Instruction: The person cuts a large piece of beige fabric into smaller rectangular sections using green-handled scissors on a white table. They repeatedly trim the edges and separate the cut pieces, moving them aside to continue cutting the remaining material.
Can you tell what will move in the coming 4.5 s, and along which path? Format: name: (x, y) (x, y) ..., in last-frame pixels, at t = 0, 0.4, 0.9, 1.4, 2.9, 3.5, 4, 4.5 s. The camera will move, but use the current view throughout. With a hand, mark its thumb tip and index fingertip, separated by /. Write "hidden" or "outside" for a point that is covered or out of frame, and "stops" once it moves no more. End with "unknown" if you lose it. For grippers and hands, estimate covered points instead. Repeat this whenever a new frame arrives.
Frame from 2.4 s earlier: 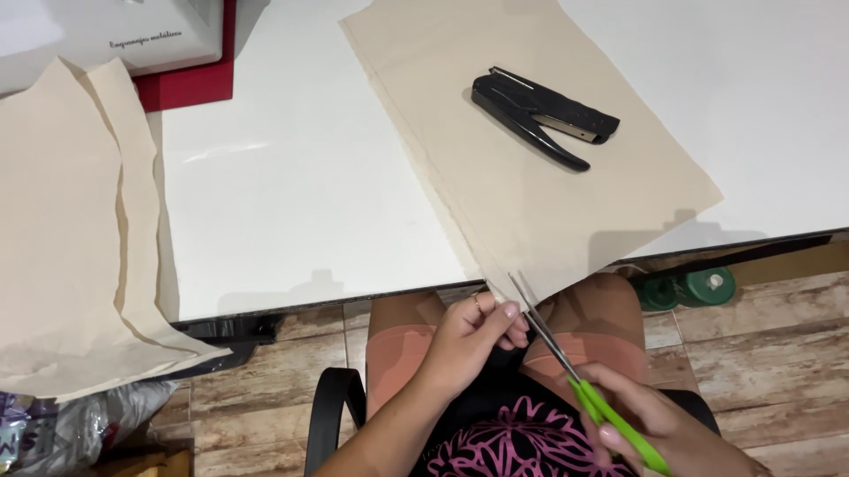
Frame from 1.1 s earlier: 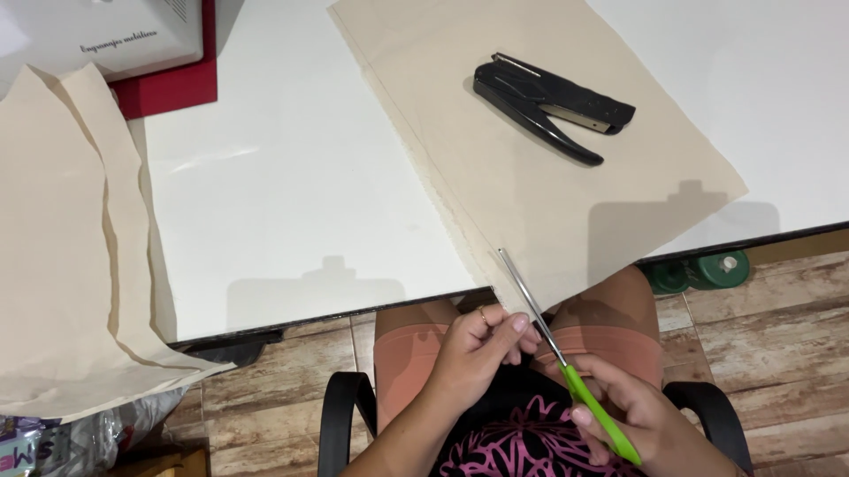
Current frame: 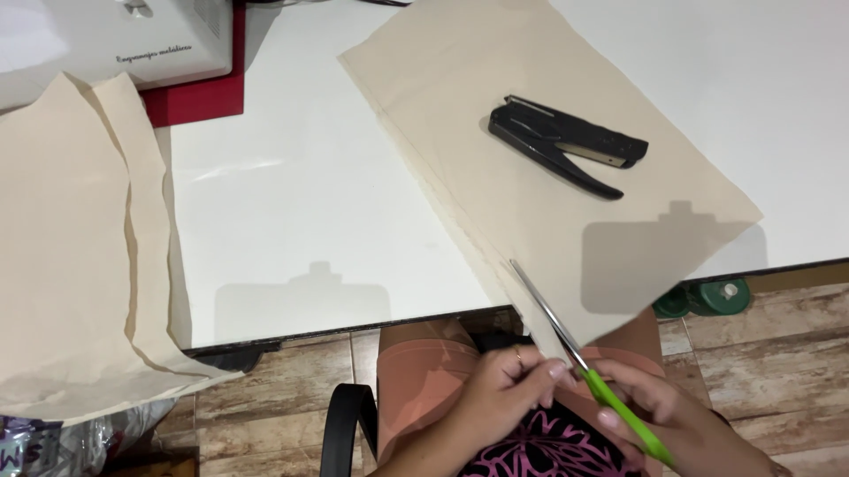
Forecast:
green-handled scissors: (588, 374) (646, 399) (611, 377) (611, 383) (618, 363) (596, 342) (600, 346) (574, 328)
small beige fabric rectangle: (550, 166) (542, 194) (549, 196) (548, 196) (537, 193) (535, 192) stops
narrow beige fabric strip: hidden hidden hidden hidden (576, 362) (555, 337) (554, 335) (546, 326)
left hand: (562, 364)/(574, 382) (571, 344)/(561, 363) (566, 346)/(537, 373) (565, 347)/(539, 376) (540, 320)/(547, 340) (548, 330)/(549, 350) (550, 336)/(548, 354) (555, 340)/(553, 359)
right hand: (599, 416)/(573, 369) (662, 433)/(624, 395) (633, 419)/(594, 380) (623, 421)/(586, 398) (633, 404)/(603, 384) (621, 381)/(588, 362) (619, 384)/(630, 399) (605, 363)/(572, 320)

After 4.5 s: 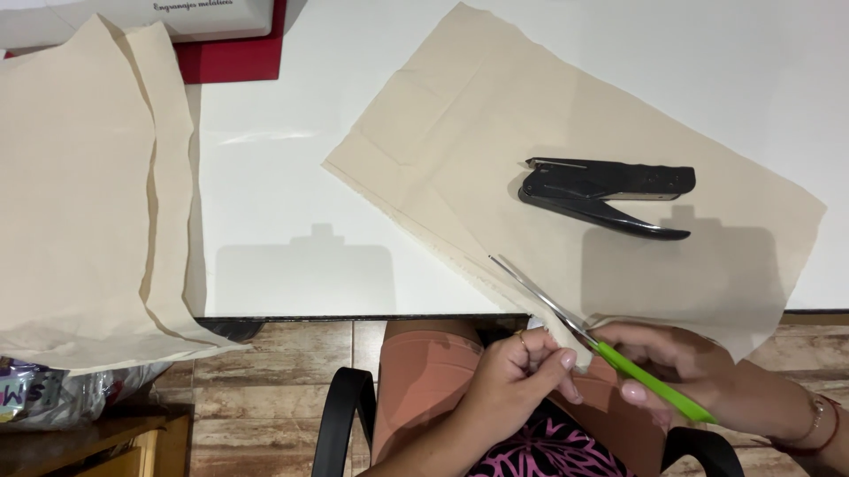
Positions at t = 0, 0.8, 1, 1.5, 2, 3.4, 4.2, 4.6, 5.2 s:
green-handled scissors: (593, 343) (581, 332) (562, 316) (557, 312) (533, 289) (506, 274) (507, 276) (502, 275) (470, 265)
small beige fabric rectangle: (570, 196) (569, 190) (567, 189) (561, 190) (561, 186) (557, 189) (522, 184) (525, 183) (512, 178)
narrow beige fabric strip: (568, 339) (556, 331) (550, 326) (547, 325) (545, 323) (545, 326) (483, 306) (464, 285) (459, 278)
left hand: (576, 355)/(572, 374) (574, 357)/(571, 378) (575, 361)/(572, 379) (575, 363)/(568, 390) (575, 365)/(574, 386) (583, 383)/(586, 397) (411, 281)/(429, 284) (432, 248)/(437, 270) (435, 257)/(443, 280)
right hand: (623, 384)/(591, 334) (596, 373)/(560, 348) (581, 357)/(550, 346) (580, 345)/(546, 315) (551, 324)/(534, 326) (525, 307)/(505, 308) (531, 311)/(502, 301) (522, 309)/(498, 301) (487, 293)/(476, 290)

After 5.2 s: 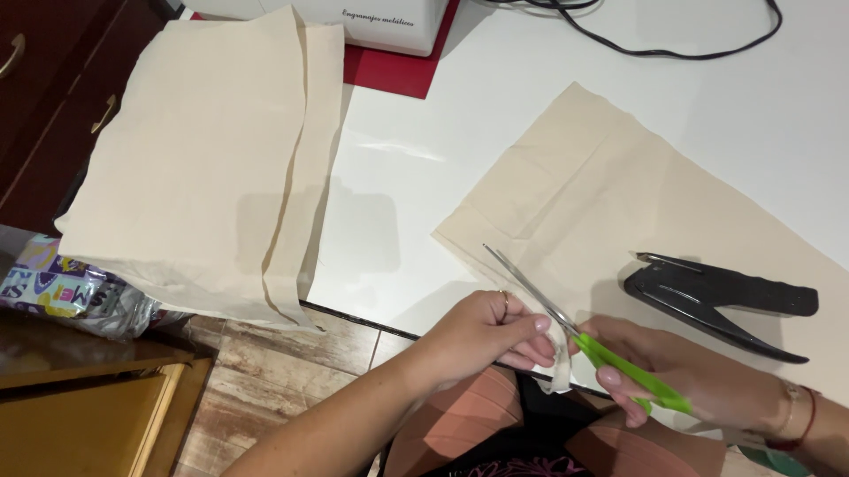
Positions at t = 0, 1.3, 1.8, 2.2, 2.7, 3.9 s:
green-handled scissors: (577, 337) (551, 310) (550, 312) (532, 290) (524, 285) (498, 250)
small beige fabric rectangle: (663, 276) (651, 268) (655, 269) (654, 268) (649, 263) (661, 289)
narrow beige fabric strip: (556, 343) (540, 321) (543, 325) (529, 315) (524, 308) (544, 317)
left hand: (549, 321)/(547, 344) (550, 326)/(549, 349) (551, 333)/(554, 353) (555, 336)/(550, 367) stops
right hand: (593, 373)/(574, 362) (549, 338)/(564, 356) (549, 346)/(549, 358) (530, 325)/(525, 329) (525, 319)/(520, 324) (497, 281)/(483, 278)

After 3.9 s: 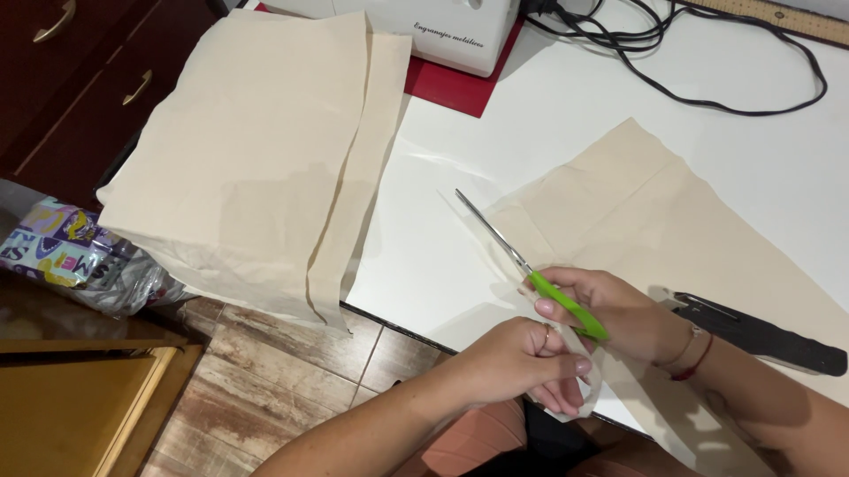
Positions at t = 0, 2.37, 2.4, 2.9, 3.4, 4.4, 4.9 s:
green-handled scissors: (531, 273) (585, 215) (585, 215) (585, 215) (585, 215) (765, 151) hidden
black stapler: (753, 337) (753, 337) (753, 337) (722, 347) outside (836, 268) (809, 245)
small beige fabric rectangle: (690, 294) (690, 294) (690, 294) (690, 294) (579, 336) (403, 233) (304, 174)
left hand: (591, 365)/(584, 389) (576, 399)/(593, 389) (589, 409)/(614, 397) (647, 465)/(669, 385) (536, 326)/(499, 287) (305, 209)/(339, 107) (210, 135)/(192, 73)
right hand: (537, 304)/(518, 298) outside outside (730, 393)/(726, 316) outside (716, 167)/(714, 131) unknown

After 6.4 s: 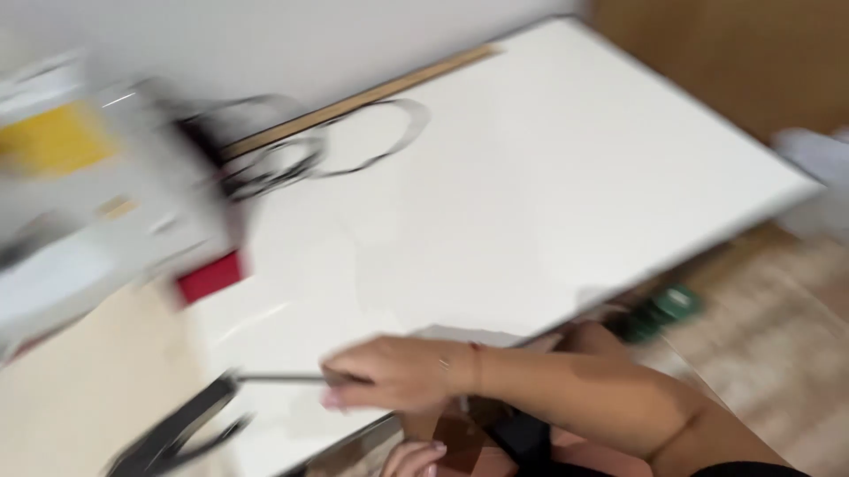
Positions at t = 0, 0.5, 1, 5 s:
green-handled scissors: (332, 380) (717, 375) (604, 414) hidden
right hand: (326, 404)/(353, 404) (719, 361)/(692, 384) (588, 408)/(584, 436) unknown

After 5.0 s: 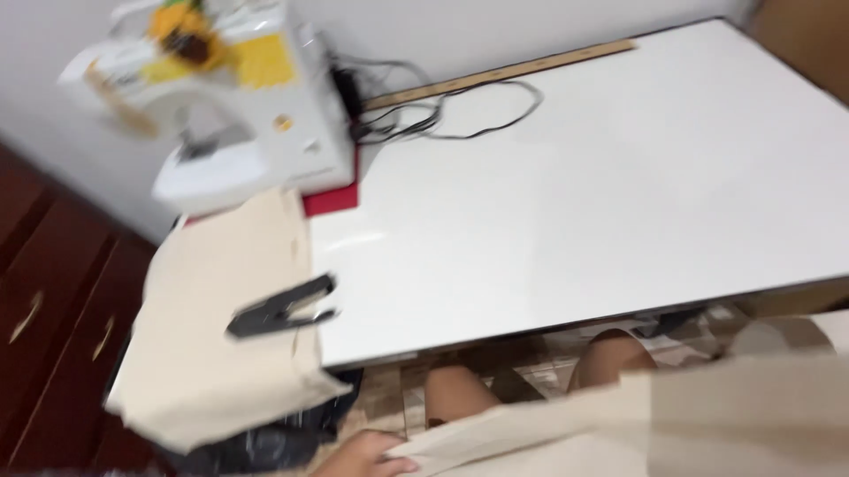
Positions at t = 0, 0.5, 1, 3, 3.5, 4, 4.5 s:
green-handled scissors: hidden hidden hidden hidden hidden (570, 190) (344, 280)
large beige fabric sheet: (637, 427) (606, 332) (613, 181) (538, 159) (520, 171) (477, 218) (490, 213)
left hand: (416, 472)/(411, 459) (401, 226)/(392, 256) (447, 123)/(432, 135) (371, 243)/(333, 218) (400, 293)/(359, 247) (369, 392)/(374, 392) (409, 371)/(403, 402)

